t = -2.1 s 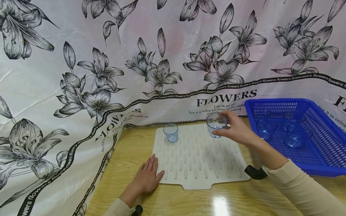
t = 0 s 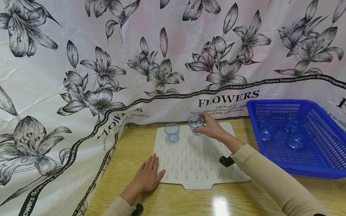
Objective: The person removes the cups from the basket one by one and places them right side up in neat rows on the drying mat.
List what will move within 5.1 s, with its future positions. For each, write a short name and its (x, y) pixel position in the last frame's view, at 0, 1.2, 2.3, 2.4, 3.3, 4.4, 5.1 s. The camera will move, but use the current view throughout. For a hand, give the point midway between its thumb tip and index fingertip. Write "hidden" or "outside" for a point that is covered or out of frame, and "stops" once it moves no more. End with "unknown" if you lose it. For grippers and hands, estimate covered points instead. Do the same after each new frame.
clear blue cup: (197, 124) (193, 130) stops
right hand: (197, 122) (195, 127) (196, 126) (196, 126) (205, 126) (223, 131) (245, 127)

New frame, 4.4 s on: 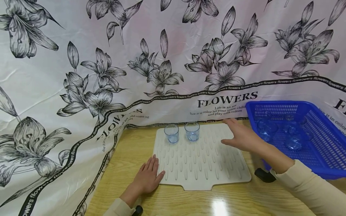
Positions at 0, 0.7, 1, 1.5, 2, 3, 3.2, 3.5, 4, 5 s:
right hand: (223, 130) (244, 127) (256, 126) (281, 123) (303, 126) (304, 133) (304, 133) (304, 135) (302, 138) (304, 131)

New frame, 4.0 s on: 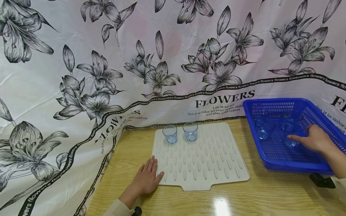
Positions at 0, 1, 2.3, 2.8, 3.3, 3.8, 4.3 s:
clear blue cup: (295, 137) (295, 135) (283, 129) (273, 126) (268, 125) (259, 126) (248, 126)
right hand: (299, 136) (301, 129) (287, 120) (277, 117) (270, 117) (261, 119) (251, 119)

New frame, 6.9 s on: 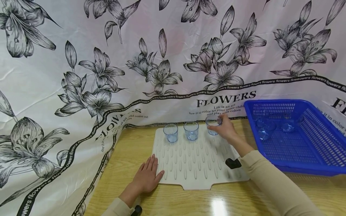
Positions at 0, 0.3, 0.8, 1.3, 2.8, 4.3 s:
right hand: (216, 120) (214, 123) (214, 123) (216, 122) (239, 125) (268, 117)

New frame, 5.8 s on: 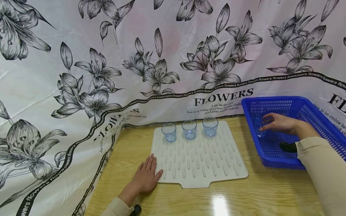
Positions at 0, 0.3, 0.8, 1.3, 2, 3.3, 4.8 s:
clear blue cup: (262, 128) (262, 126) (261, 122) (261, 119) (262, 117) (240, 124) (205, 130)
right hand: (262, 123) (261, 122) (260, 119) (261, 116) (260, 112) (238, 119) (205, 127)

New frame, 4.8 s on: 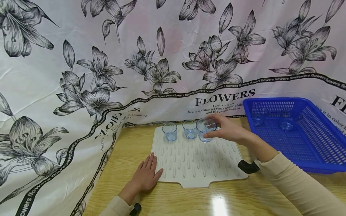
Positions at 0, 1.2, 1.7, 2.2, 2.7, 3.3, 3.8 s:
clear blue cup: (206, 130) (185, 138) (178, 141) (172, 144) (169, 146) stops
right hand: (206, 127) (185, 135) (178, 139) (173, 141) (169, 143) (169, 143) (173, 142)

